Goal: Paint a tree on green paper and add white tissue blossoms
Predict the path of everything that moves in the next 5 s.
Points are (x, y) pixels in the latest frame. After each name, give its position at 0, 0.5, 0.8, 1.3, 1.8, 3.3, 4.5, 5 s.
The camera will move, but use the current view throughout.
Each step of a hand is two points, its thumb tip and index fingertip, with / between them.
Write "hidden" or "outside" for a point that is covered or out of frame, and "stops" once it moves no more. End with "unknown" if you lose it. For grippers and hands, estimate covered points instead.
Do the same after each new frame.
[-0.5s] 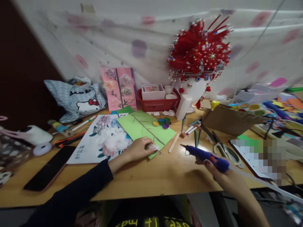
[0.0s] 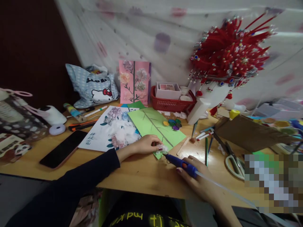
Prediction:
blue hot glue gun: (182, 165) (180, 164) (180, 164) (181, 162) (179, 161) (179, 163) (180, 165) (200, 163)
right hand: (179, 167)/(181, 169) (175, 165)/(181, 169) (175, 165)/(181, 170) (175, 163)/(181, 167) (175, 163)/(180, 167) (173, 164)/(180, 169) (174, 166)/(178, 169) (198, 162)/(193, 167)

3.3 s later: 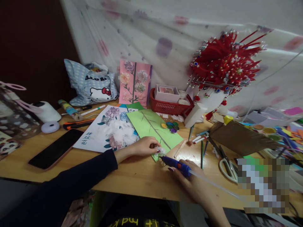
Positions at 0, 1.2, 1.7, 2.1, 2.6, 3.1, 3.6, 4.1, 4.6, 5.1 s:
blue hot glue gun: (178, 165) (178, 167) (198, 166) (236, 169) (227, 166) (226, 167) (222, 168) (225, 171) (228, 165) (227, 166)
right hand: (172, 167)/(177, 172) (172, 168)/(176, 172) (196, 165)/(191, 170) (228, 163)/(225, 174) (221, 161)/(220, 167) (221, 165)/(221, 167) (220, 171)/(219, 171) (225, 181)/(222, 182) (226, 173)/(225, 174) (213, 179)/(212, 186)

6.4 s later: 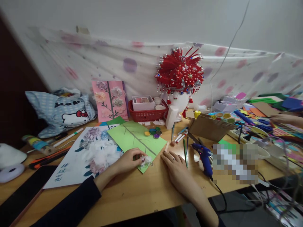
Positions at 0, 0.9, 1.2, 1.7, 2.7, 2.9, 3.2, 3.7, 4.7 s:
wooden craft stick: (166, 149) (167, 146) (169, 147) (169, 146) (167, 157) (165, 181) (172, 194) (160, 182) (152, 176)
small white tissue square: hidden hidden hidden hidden (117, 155) (136, 174) (146, 174) (145, 168) hidden
left hand: (144, 160)/(147, 158) (95, 140)/(96, 141) (96, 154)/(101, 153) (101, 157)/(105, 151) (119, 150)/(116, 151) (137, 166)/(135, 169) (145, 168)/(145, 171) (143, 164)/(144, 167) (135, 157)/(142, 151)
right hand: (173, 167)/(161, 156) (175, 155)/(171, 151) (170, 152)/(166, 152) (167, 149)/(165, 142) (172, 163)/(166, 158) (179, 194)/(168, 187) (171, 202)/(161, 195) (159, 183)/(154, 183) (151, 182)/(147, 179)

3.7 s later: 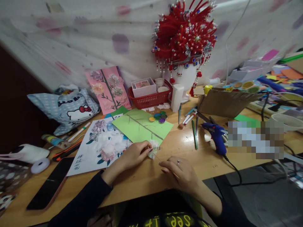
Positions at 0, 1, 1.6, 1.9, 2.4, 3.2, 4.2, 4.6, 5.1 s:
wooden craft stick: (166, 167) (159, 161) (158, 165) (159, 162) (157, 153) (157, 153) (159, 149) (157, 121) (172, 135)
small white tissue square: hidden hidden hidden hidden hidden hidden (106, 147) (133, 141) (157, 159)
left hand: (149, 150)/(151, 152) (142, 143)/(148, 137) (141, 144)/(148, 137) (138, 140)/(144, 133) (97, 145)/(98, 151) (103, 147)/(101, 153) (101, 145)/(103, 146) (128, 138)/(128, 140) (154, 153)/(152, 155)
right hand: (166, 167)/(161, 167) (158, 167)/(154, 163) (157, 173)/(153, 168) (165, 173)/(157, 166) (166, 166)/(158, 165) (164, 164)/(158, 165) (171, 159)/(163, 153) (160, 129)/(153, 125) (189, 149)/(169, 136)

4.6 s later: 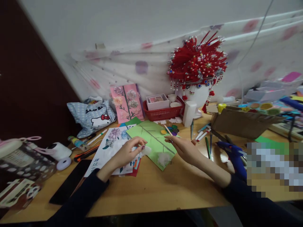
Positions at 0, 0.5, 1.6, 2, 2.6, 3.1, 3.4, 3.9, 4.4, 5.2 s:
wooden craft stick: (170, 133) (186, 149) (176, 165) (174, 164) (174, 163) (175, 157) (178, 154) (178, 155) (181, 154) (183, 154)
small white tissue square: (147, 150) (170, 172) hidden hidden hidden hidden hidden hidden hidden hidden
left hand: (144, 146)/(143, 149) (166, 165)/(165, 167) (156, 155)/(163, 150) (156, 155)/(163, 150) (155, 155)/(163, 150) (155, 155)/(162, 150) (154, 155)/(162, 150) (155, 154)/(162, 150) (120, 133)/(124, 133) (133, 150)/(139, 143)
right hand: (173, 141)/(166, 137) (204, 165)/(183, 149) (185, 173)/(178, 170) (179, 172)/(176, 168) (179, 170)/(174, 166) (180, 146)/(174, 156) (187, 139)/(179, 152) (186, 141)/(178, 154) (187, 139)/(182, 153) (191, 138)/(184, 152)

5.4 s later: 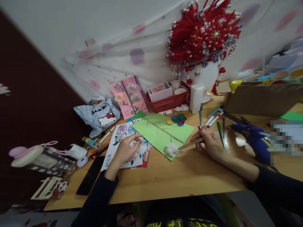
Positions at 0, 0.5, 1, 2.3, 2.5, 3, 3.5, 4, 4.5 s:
wooden craft stick: (191, 143) (188, 150) (189, 149) (190, 149) (188, 149) (183, 152) (183, 152) (182, 155) (181, 152)
small white tissue square: (141, 144) (163, 155) (163, 159) (168, 163) stops
left hand: (138, 142)/(143, 137) (162, 152)/(163, 145) (165, 154)/(164, 153) (165, 147)/(168, 137) stops
right hand: (199, 127)/(192, 142) (194, 133)/(187, 147) (193, 131)/(187, 145) (199, 136)/(189, 149) (195, 139)/(190, 150) (190, 150)/(187, 156) (189, 150)/(189, 157) (192, 159)/(187, 161) (199, 156)/(189, 158)

